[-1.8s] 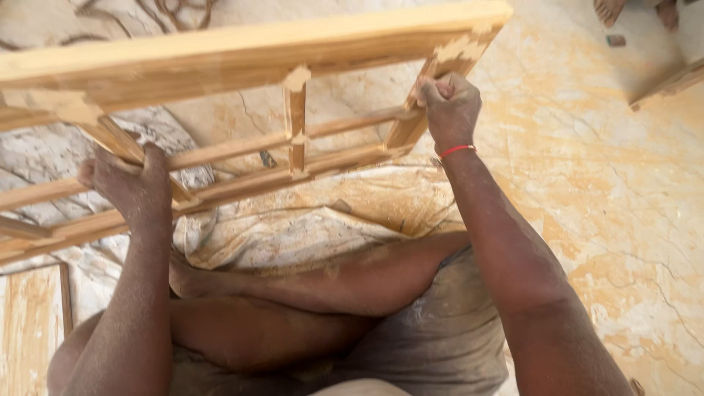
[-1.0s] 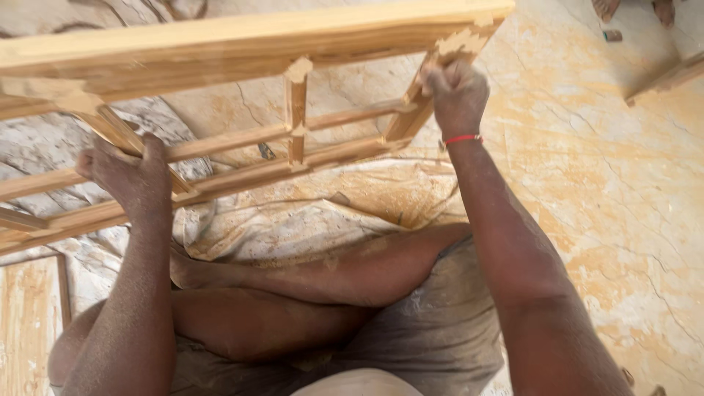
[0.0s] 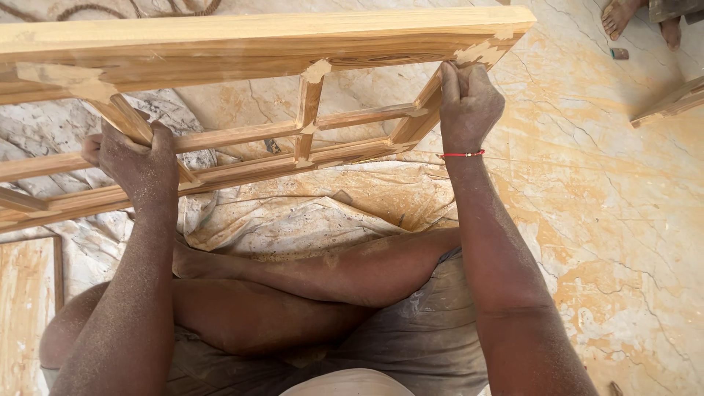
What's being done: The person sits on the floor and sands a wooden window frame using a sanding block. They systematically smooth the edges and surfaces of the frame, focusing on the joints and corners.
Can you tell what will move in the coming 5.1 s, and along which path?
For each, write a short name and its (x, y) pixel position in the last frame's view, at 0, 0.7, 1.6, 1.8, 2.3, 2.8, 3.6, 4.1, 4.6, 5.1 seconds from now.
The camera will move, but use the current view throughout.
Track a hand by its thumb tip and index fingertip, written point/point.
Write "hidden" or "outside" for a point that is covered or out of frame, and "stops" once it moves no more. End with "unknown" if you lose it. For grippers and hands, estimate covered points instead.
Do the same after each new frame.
wooden window frame: (231, 134) (227, 135) (228, 144) (232, 138) (227, 144) (226, 138) (227, 133) (206, 135) (237, 129) (238, 127)
small piece of sandpaper: (458, 73) (423, 105) (426, 110) (464, 86) (446, 96) (433, 100) hidden hidden hidden hidden
left hand: (157, 137)/(137, 127) (161, 129)/(137, 119) (162, 133)/(145, 124) (164, 134)/(144, 129) (163, 132)/(149, 128) (160, 128)/(142, 122) (156, 127)/(136, 120) (148, 132)/(104, 128) (308, 44)/outside (298, 59)/(233, 30)
right hand: (444, 72)/(452, 94) (424, 92)/(436, 112) (432, 92)/(439, 115) (441, 83)/(445, 113) (438, 83)/(440, 111) (436, 82)/(441, 112) (423, 123)/(412, 90) (376, 136)/(372, 99) (364, 121)/(354, 85) (309, 120)/(301, 94)

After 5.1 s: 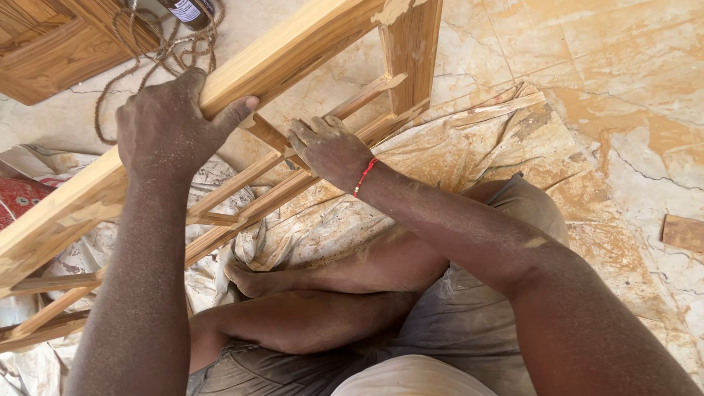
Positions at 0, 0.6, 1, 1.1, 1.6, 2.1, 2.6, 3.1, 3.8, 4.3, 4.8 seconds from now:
wooden window frame: (231, 187) (231, 191) (230, 189) (230, 188) (222, 193) (220, 195) (220, 198) (223, 198) (220, 198) (222, 200) (216, 193)
small piece of sandpaper: hidden hidden hidden hidden hidden hidden (298, 110) (312, 92) (372, 48) (373, 50) (344, 62)
left hand: (257, 113)/(207, 110) (258, 110)/(202, 104) (248, 108)/(189, 104) (249, 107)/(190, 102) (259, 107)/(199, 92) (266, 111)/(207, 83) (267, 112)/(208, 99) (265, 108)/(208, 86) (260, 106)/(205, 92) (264, 105)/(206, 99) (263, 102)/(207, 101)
right hand: (310, 152)/(295, 131) (324, 133)/(302, 117) (283, 150)/(274, 123) (281, 155)/(274, 125) (281, 148)/(271, 116) (284, 149)/(268, 111) (305, 121)/(293, 110) (302, 98)/(292, 102) (355, 55)/(341, 64) (377, 44)/(366, 48) (358, 53)/(352, 52)

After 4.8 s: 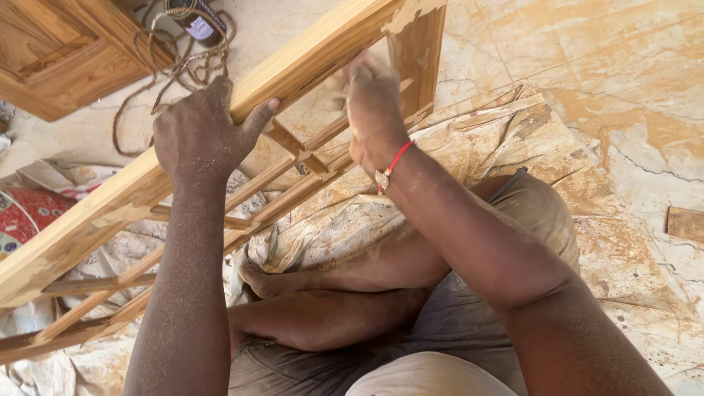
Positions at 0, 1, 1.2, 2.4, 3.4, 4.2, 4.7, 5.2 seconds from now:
small piece of sandpaper: (354, 68) (291, 115) (284, 117) hidden hidden hidden hidden (403, 51)
left hand: (279, 109)/(225, 111) (241, 77)/(231, 110) (235, 73)/(232, 106) (241, 76)/(225, 107) (238, 79)/(219, 112) (236, 75)/(217, 103) (228, 75)/(214, 102) (233, 75)/(213, 106)
right hand: (367, 59)/(361, 58) (294, 109)/(287, 111) (298, 103)/(291, 112) (331, 68)/(358, 75) (327, 60)/(358, 46) (330, 58)/(335, 55) (377, 39)/(402, 38) (395, 62)/(419, 73)

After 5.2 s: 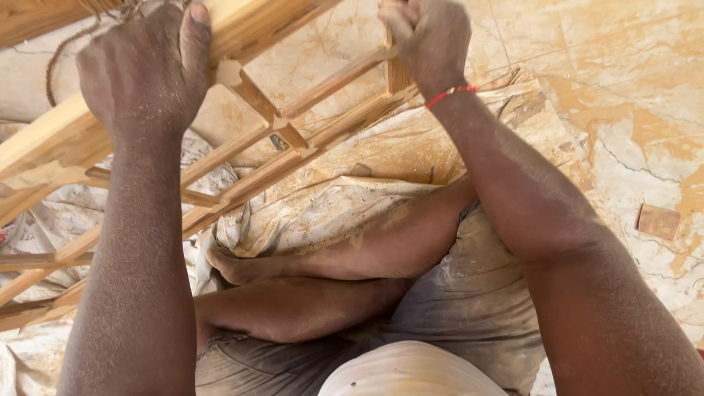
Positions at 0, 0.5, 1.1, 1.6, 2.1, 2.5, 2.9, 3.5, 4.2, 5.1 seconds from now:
small piece of sandpaper: (396, 11) (405, 46) (332, 90) (300, 111) (282, 111) (279, 123) (284, 110) (260, 97) (267, 102) hidden
left hand: (198, 15)/(173, 56) (203, 10)/(176, 59) outside/(176, 37) (201, 1)/(179, 37) (201, 16)/(183, 46) (216, 9)/(194, 50) (221, 8)/(195, 40) (220, 20)/(188, 57) (222, 20)/(192, 66) outside/(188, 40)
right hand: (386, 23)/(411, 39) (388, 43)/(394, 55) (331, 84)/(336, 94) (292, 108)/(290, 111) (279, 103)/(274, 122) (275, 99)/(266, 118) (284, 96)/(275, 114) (267, 88)/(259, 109) (259, 96)/(258, 115) (267, 114)/(266, 67)

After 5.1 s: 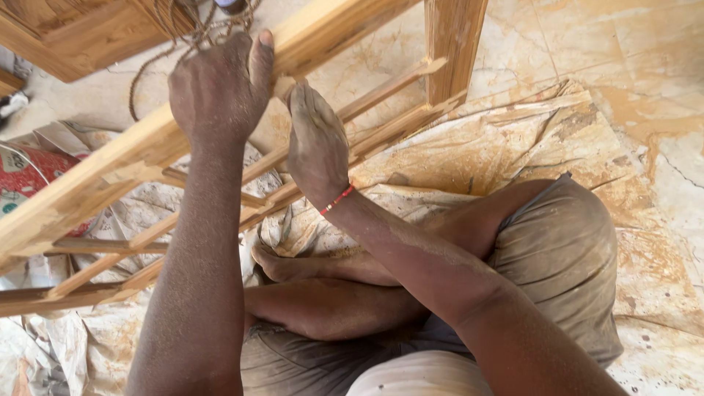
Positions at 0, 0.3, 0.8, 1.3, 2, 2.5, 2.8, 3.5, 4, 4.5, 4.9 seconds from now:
wooden window frame: (249, 174) (250, 174) (256, 178) (252, 174) (251, 176) (252, 175) (250, 171) (255, 187) (250, 180) stops
left hand: (268, 35)/(246, 68) (271, 38)/(245, 66) (272, 49)/(250, 70) (269, 40)/(249, 65) (262, 34)/(243, 50) (249, 42)/(229, 77) (255, 46)/(234, 76) (258, 43)/(237, 70) (249, 48)/(227, 67) (256, 46)/(236, 70) (261, 43)/(238, 62)
right hand: (307, 131)/(308, 90) (302, 120)/(306, 86) (303, 135)/(306, 96) (318, 142)/(317, 105) (339, 159)/(347, 135) (326, 166)/(330, 134) (328, 165)/(334, 137) (334, 175)/(341, 148) (336, 175)/(346, 142) (354, 167)/(356, 151) (345, 166)/(348, 167)

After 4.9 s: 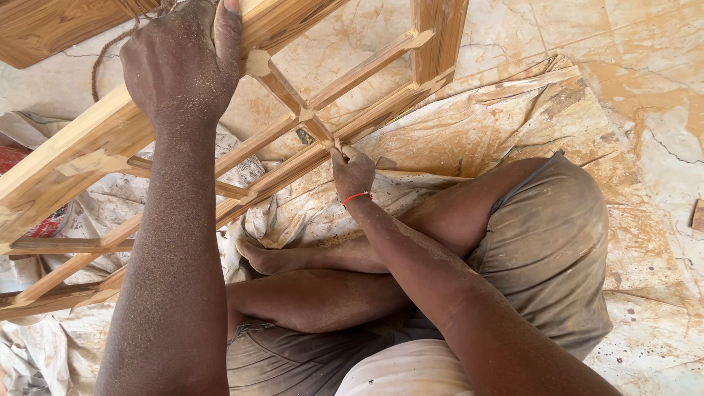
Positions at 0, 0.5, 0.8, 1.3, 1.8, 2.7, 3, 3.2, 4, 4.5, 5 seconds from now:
wooden window frame: (225, 163) (225, 162) (228, 159) (238, 155) (235, 157) (239, 155) (239, 158) (237, 156) (235, 156) (240, 156) (237, 168)
small piece of sandpaper: (337, 146) (341, 142) (340, 145) (357, 138) (333, 146) (358, 140) (351, 145) (365, 134) (341, 139) (331, 129) (321, 134)
left hand: (226, 4)/(206, 31) (226, 6)/(206, 15) (230, 11)/(204, 21) (245, 4)/(215, 17) (241, 6)/(214, 18) (245, 12)/(220, 17) (251, 19)/(214, 29) (238, 14)/(206, 23) (230, 10)/(209, 15) (230, 13)/(209, 41) (231, 16)/(210, 61)
right hand: (335, 149)/(338, 150) (339, 145)/(340, 135) (342, 144)/(341, 138) (352, 137)/(347, 132) (339, 143)/(334, 141) (358, 135)/(358, 144) (355, 135)/(358, 138) (354, 138)/(354, 147) (341, 129)/(338, 136) (330, 127)/(330, 136) (324, 114)/(321, 120)

